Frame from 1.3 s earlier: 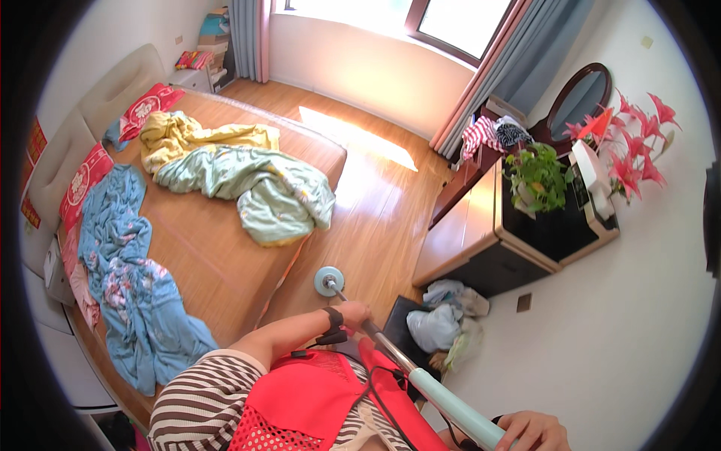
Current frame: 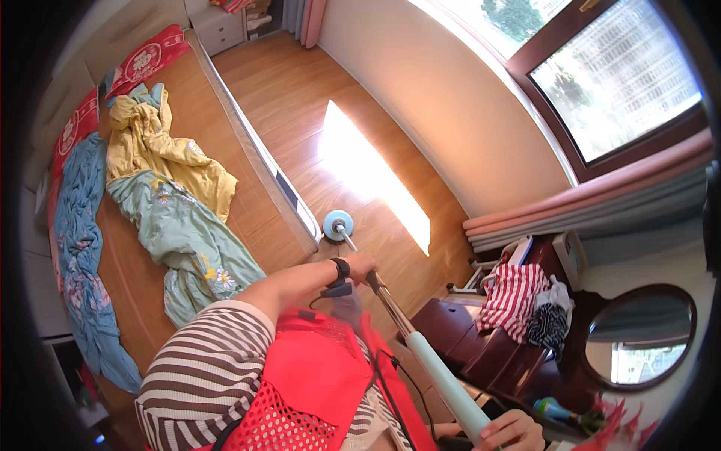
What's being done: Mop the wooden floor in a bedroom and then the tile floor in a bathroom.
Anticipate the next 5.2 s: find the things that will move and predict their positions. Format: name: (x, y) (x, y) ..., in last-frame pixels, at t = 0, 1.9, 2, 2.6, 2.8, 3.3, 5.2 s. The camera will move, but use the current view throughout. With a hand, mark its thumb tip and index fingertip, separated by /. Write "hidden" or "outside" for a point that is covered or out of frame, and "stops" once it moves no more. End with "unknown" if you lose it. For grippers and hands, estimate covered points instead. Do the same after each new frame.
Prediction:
spin mop with light blue handle: (374, 281) (314, 19) (311, 18) (262, 2) (261, 8) (300, 30) (257, 32)
left hand: (367, 282)/(370, 272) (332, 48)/(330, 48) (329, 47)/(327, 47) (277, 21)/(276, 16) (276, 26)/(276, 20) (332, 58)/(333, 56) (279, 57)/(282, 54)
right hand: outside outside/(356, 1) outside outside (281, 11)/(279, 10) (355, 20)/(351, 20) (293, 35)/(298, 36)

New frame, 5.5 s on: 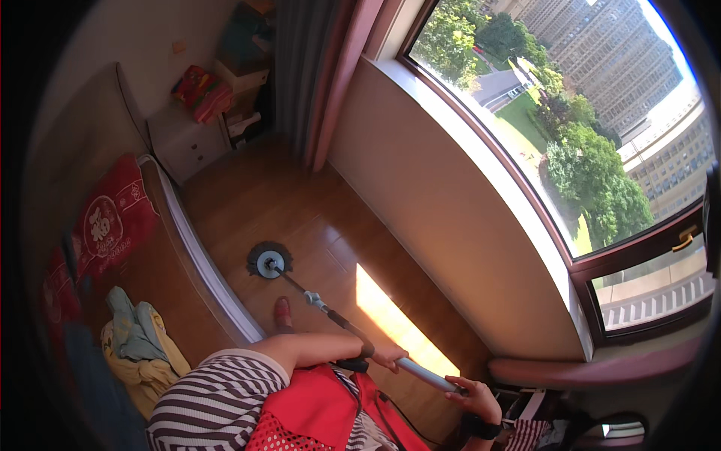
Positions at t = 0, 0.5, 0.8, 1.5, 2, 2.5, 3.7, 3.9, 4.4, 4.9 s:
spin mop with light blue handle: (337, 319) (315, 297) (258, 226) (280, 262) (327, 314) (226, 217) (351, 348) (333, 330) (234, 216) (274, 243)
left hand: (398, 374)/(400, 365) (379, 352)/(382, 341) (308, 272)/(312, 258) (337, 307)/(338, 295) (397, 362)/(400, 353) (276, 245)/(275, 239) (426, 386)/(423, 375) (406, 373)/(405, 363) (277, 244)/(279, 242) (325, 283)/(329, 279)
right hand: (446, 396)/(450, 379) (433, 373)/(433, 361) (339, 286)/(342, 272) (376, 333)/(375, 315) (448, 379)/(446, 365) (297, 261)/(298, 245) (480, 401)/(478, 387) (456, 383)/(455, 370) (305, 261)/(307, 247) (373, 305)/(371, 289)

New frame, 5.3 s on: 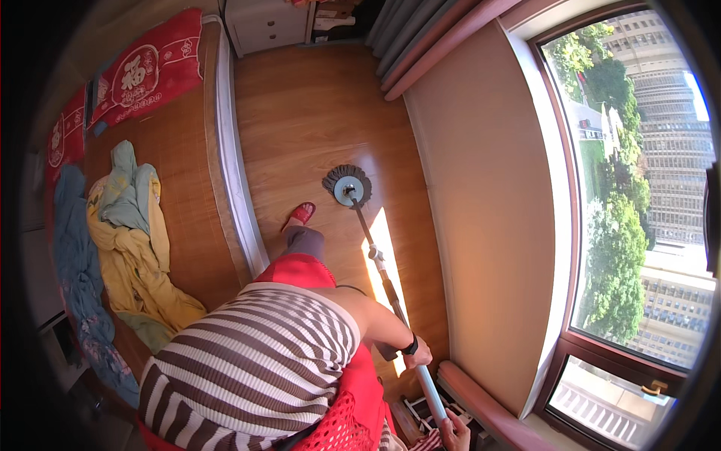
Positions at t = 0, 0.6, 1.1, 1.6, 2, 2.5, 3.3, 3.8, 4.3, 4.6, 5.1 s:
spin mop with light blue handle: (390, 291) (385, 170) (379, 73) (419, 207) (425, 237) (424, 96) (449, 179) (431, 312) (456, 284) (458, 193) (441, 82)
left hand: (409, 363)/(412, 361) (399, 237)/(403, 238) (379, 125)/(387, 126) (431, 280)/(431, 281) (432, 315)/(436, 312) (419, 153)/(424, 153) (440, 248)/(441, 250) (385, 367)/(385, 370) (423, 352)/(427, 352) (446, 267)/(449, 266) (423, 127)/(427, 127)
right hand: (447, 419)/(449, 409) (435, 287)/(430, 291) (411, 154)/(422, 145) (482, 334)/(477, 333) (486, 359)/(478, 364) (469, 175)/(466, 182) (487, 297)/(489, 294) (393, 421)/(405, 422) (457, 409)/(465, 400) (491, 324)/(500, 312) (459, 155)/(470, 149)

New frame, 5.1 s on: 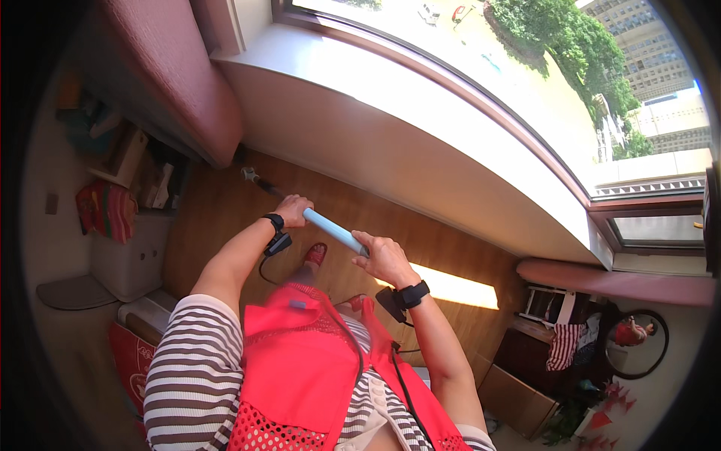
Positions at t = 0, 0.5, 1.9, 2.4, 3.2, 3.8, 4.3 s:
spin mop with light blue handle: (268, 187) (330, 242) (366, 284) (268, 294) (424, 249) (413, 251) (263, 258)
left hand: (307, 219)/(310, 214) (375, 279)/(380, 277) (317, 313)/(323, 317) (210, 313)/(214, 317) (367, 276)/(369, 278) (348, 282)/(352, 288) (233, 271)/(233, 273)
right hand: (357, 260)/(357, 232) (444, 330)/(445, 307) (264, 357)/(288, 363) (149, 351)/(167, 361) (341, 285)/(348, 291) (326, 288)/(336, 295) (143, 280)/(148, 277)

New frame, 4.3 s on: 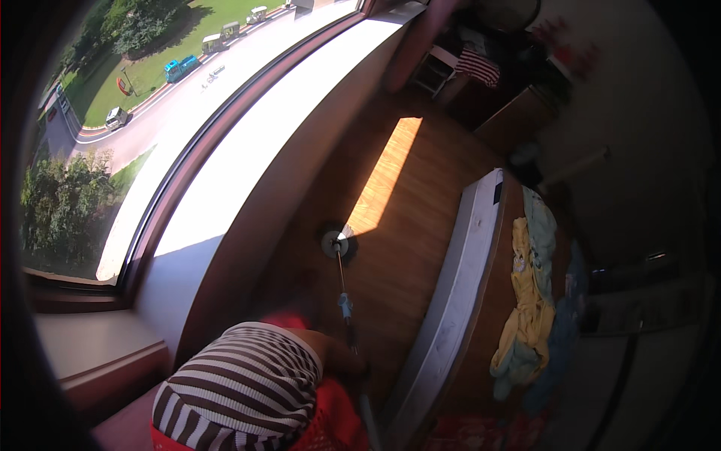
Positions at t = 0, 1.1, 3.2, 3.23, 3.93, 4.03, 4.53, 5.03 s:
spin mop with light blue handle: (350, 335) (401, 156) (412, 206) (412, 213) (387, 286) (387, 263) (400, 158) (379, 235)
left hand: (361, 363)/(362, 363) (402, 206)/(407, 201) (388, 271)/(392, 262) (390, 275)/(394, 267) (384, 320)/(382, 316) (384, 305)/(382, 303) (361, 242)/(361, 249) (359, 276)/(357, 278)
right hand: (376, 445)/(372, 441) (408, 214)/(407, 219) (412, 282)/(407, 279) (411, 293)/(406, 288) (424, 391)/(421, 379) (421, 363)/(417, 353) (402, 201)/(401, 201) (392, 334)/(387, 325)

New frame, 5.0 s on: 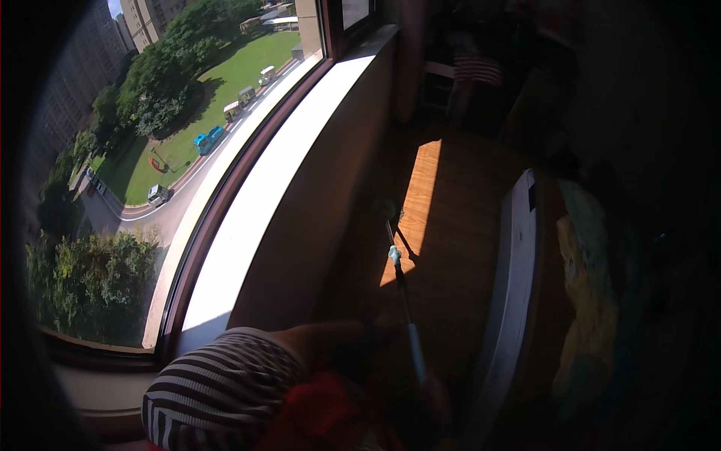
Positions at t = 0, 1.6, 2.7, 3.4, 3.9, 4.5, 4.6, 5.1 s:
spin mop with light blue handle: (401, 282) (419, 206) (443, 200) (362, 291) (432, 164) (448, 118) (445, 124) (410, 212)
left hand: (396, 322)/(395, 324) (429, 253)/(434, 239) (478, 201)/(473, 200) (378, 306)/(371, 306) (448, 170)/(447, 168) (469, 124)/(467, 120) (464, 126)/(463, 121) (411, 208)/(405, 201)
right hand: (425, 381)/(422, 371) (472, 278)/(469, 271) (548, 144)/(546, 140) (425, 213)/(408, 209) (502, 101)/(492, 98) (522, 77)/(510, 71) (516, 70)/(504, 65) (461, 111)/(445, 110)

